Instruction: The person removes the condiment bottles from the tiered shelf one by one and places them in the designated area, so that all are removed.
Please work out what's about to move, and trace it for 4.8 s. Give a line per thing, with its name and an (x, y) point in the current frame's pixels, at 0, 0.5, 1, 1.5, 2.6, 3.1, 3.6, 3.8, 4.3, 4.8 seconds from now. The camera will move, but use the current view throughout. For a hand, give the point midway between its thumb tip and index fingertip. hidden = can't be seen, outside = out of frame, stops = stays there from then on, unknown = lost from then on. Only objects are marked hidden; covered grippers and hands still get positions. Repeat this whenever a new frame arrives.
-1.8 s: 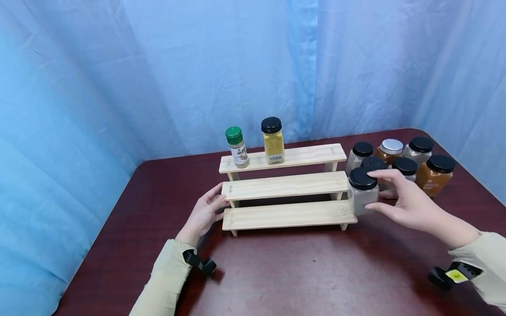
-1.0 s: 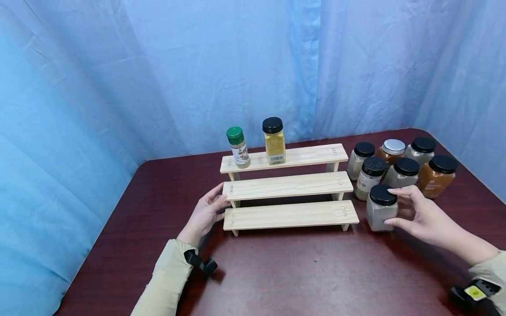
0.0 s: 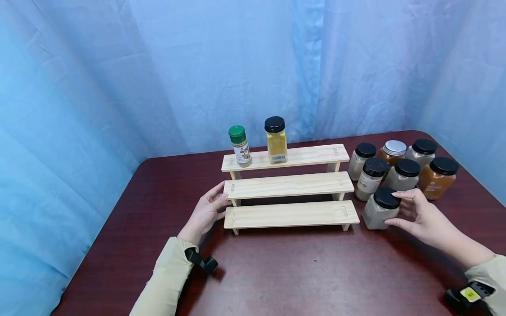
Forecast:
right hand: (393, 208) (393, 208) (393, 204) (368, 188) (301, 141) (287, 135) (278, 137) (277, 137) (278, 135) (281, 138)

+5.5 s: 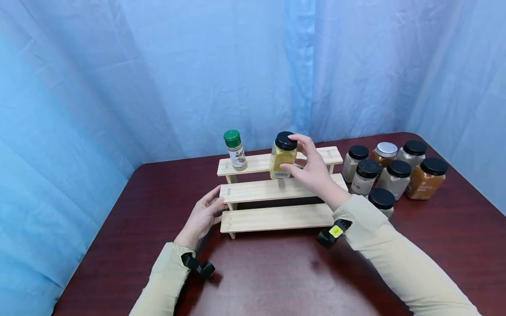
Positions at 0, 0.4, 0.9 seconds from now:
square jar of yellow powder with black lid: (284, 155) (294, 167) (316, 179)
right hand: (289, 152) (301, 163) (326, 176)

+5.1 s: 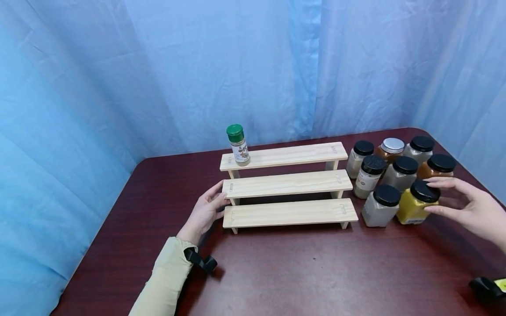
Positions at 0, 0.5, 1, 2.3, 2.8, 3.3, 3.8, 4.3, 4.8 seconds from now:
slim spice bottle with green cap: (238, 145) (238, 145) (238, 145) (238, 145) (238, 145) (239, 146) (241, 146) (242, 147) (254, 158)
right hand: (426, 196) (437, 170) (408, 172) (271, 136) (242, 137) (239, 143) (243, 142) (245, 144) (261, 155)

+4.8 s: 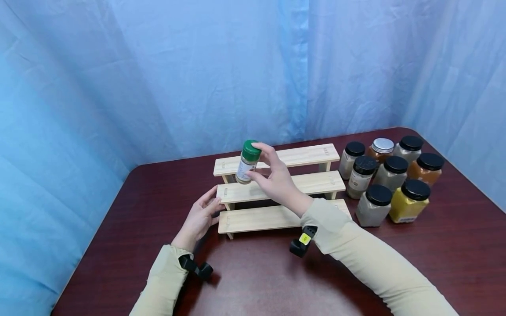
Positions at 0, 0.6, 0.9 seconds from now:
slim spice bottle with green cap: (247, 162) (282, 159) (306, 159)
right hand: (254, 159) (290, 157) (315, 155)

